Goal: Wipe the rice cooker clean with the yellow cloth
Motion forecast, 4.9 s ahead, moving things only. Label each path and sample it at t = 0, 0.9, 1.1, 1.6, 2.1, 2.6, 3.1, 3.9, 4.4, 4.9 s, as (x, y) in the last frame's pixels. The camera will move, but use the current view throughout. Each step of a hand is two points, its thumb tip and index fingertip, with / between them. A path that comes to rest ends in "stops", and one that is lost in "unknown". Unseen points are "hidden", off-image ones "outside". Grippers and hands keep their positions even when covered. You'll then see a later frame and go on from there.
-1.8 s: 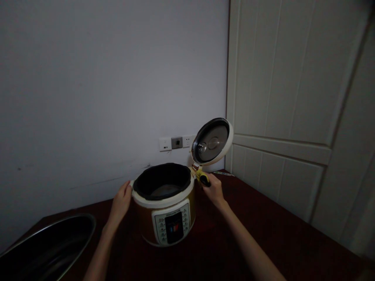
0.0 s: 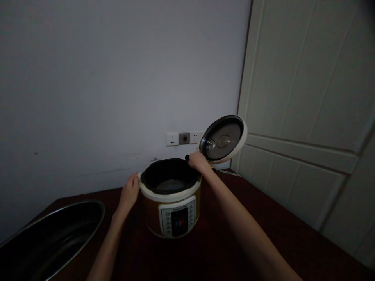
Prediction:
yellow cloth with dark backing: (188, 158) (199, 167) (202, 169) (201, 172) (201, 180) (203, 177) (198, 192) (176, 205) (170, 204) (146, 205)
left hand: (137, 176)/(141, 174) (138, 176)/(142, 174) (138, 176)/(140, 173) (138, 177)/(140, 173) (138, 177)/(139, 173) (138, 177)/(140, 173) (138, 177)/(140, 173) (138, 177)/(140, 173) (138, 177)/(141, 174) (130, 173)/(140, 174)

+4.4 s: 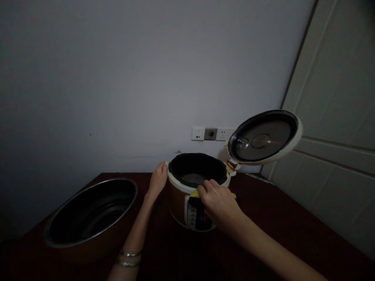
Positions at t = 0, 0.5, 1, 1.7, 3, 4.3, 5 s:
yellow cloth with dark backing: (196, 197) (174, 192) (181, 184) (191, 172) (233, 186) (230, 184) (226, 189)
left hand: (165, 165)/(168, 163) (159, 160)/(166, 163) (149, 161)/(164, 163) (149, 161)/(164, 163) (167, 163)/(168, 162) (169, 166)/(167, 161) (170, 166)/(168, 162)
right hand: (206, 199)/(200, 194) (181, 193)/(179, 193) (160, 175)/(157, 174) (193, 164)/(192, 159) (235, 198)/(228, 181) (235, 199)/(228, 177) (235, 203)/(224, 181)

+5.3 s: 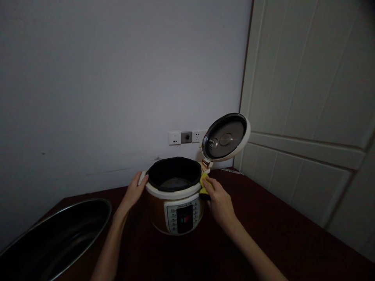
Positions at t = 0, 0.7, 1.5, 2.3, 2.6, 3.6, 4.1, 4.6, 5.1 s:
yellow cloth with dark backing: (204, 186) (201, 215) (179, 223) (141, 187) (140, 185) (151, 195) (149, 194) (146, 192) (159, 200)
left hand: (147, 176)/(144, 171) (143, 173)/(136, 165) (168, 220)/(170, 213) (143, 200)/(145, 183) (144, 194)/(146, 185) (150, 207)/(156, 192) (149, 199)/(155, 190) (145, 197)/(149, 188) (162, 213)/(162, 197)
right hand: (212, 196)/(202, 181) (211, 223)/(194, 202) (202, 222)/(199, 212) (220, 213)/(216, 209) (219, 215)/(216, 212) (218, 220)/(214, 217) (219, 221)/(215, 217) (217, 215)/(213, 208) (209, 186)/(201, 172)

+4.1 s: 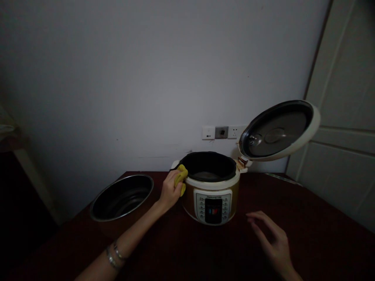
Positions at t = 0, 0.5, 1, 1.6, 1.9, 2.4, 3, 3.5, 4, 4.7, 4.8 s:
yellow cloth with dark backing: (181, 178) (179, 175) (189, 184) (201, 189) (188, 184) (208, 190) (200, 195) (195, 194) (202, 195) (209, 192) (216, 193)
left hand: (181, 182)/(186, 175) (178, 179)/(182, 173) (191, 196)/(192, 183) (209, 207)/(206, 189) (193, 196)/(194, 183) (220, 208)/(218, 189) (179, 165)/(189, 171) (175, 162)/(176, 157) (174, 164)/(177, 160) stops
right hand: (252, 223)/(248, 219) (250, 217)/(246, 208) (244, 185)/(234, 168) (243, 185)/(234, 170) (242, 185)/(233, 170) (243, 185)/(234, 168) (198, 207)/(197, 188) (197, 203)/(191, 195) (212, 205)/(201, 196) (219, 198)/(204, 189) (229, 196)/(210, 188)

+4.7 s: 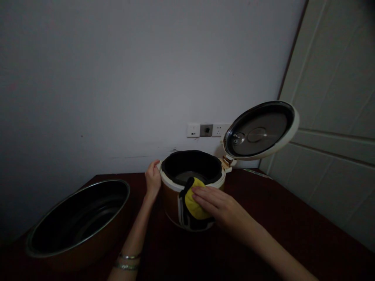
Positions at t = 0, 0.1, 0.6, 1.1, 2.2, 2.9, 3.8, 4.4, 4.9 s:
yellow cloth with dark backing: (196, 201) (204, 200) (181, 202) (211, 200) (229, 191) (229, 184) (226, 202) (212, 220) (205, 248)
left hand: (155, 167)/(160, 162) (155, 167)/(160, 162) (155, 167)/(160, 161) (155, 166)/(160, 161) (155, 166)/(160, 161) (156, 166)/(160, 161) (156, 166)/(160, 161) (179, 172)/(181, 179) (198, 225)/(207, 215)
right hand: (206, 206)/(190, 197) (217, 203)/(197, 195) (188, 210)/(175, 203) (228, 203)/(205, 196) (238, 194)/(224, 184) (236, 189)/(223, 177) (234, 198)/(225, 186) (227, 225)/(211, 211) (219, 255)/(210, 239)

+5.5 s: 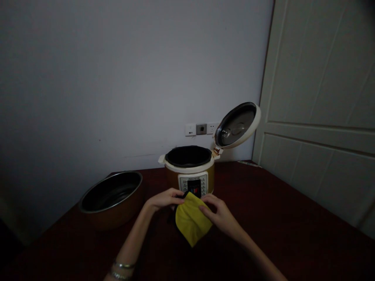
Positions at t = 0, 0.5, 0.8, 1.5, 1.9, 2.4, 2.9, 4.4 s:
yellow cloth with dark backing: (192, 219) (197, 226) (218, 198) (204, 174) (184, 177) (188, 177) (201, 175) (181, 174)
right hand: (200, 206)/(198, 207) (199, 204)/(198, 204) (215, 182)/(223, 175) (204, 176)/(200, 166) (188, 176)/(183, 174) (192, 177)/(188, 175) (201, 175)/(196, 175) (185, 173)/(184, 172)

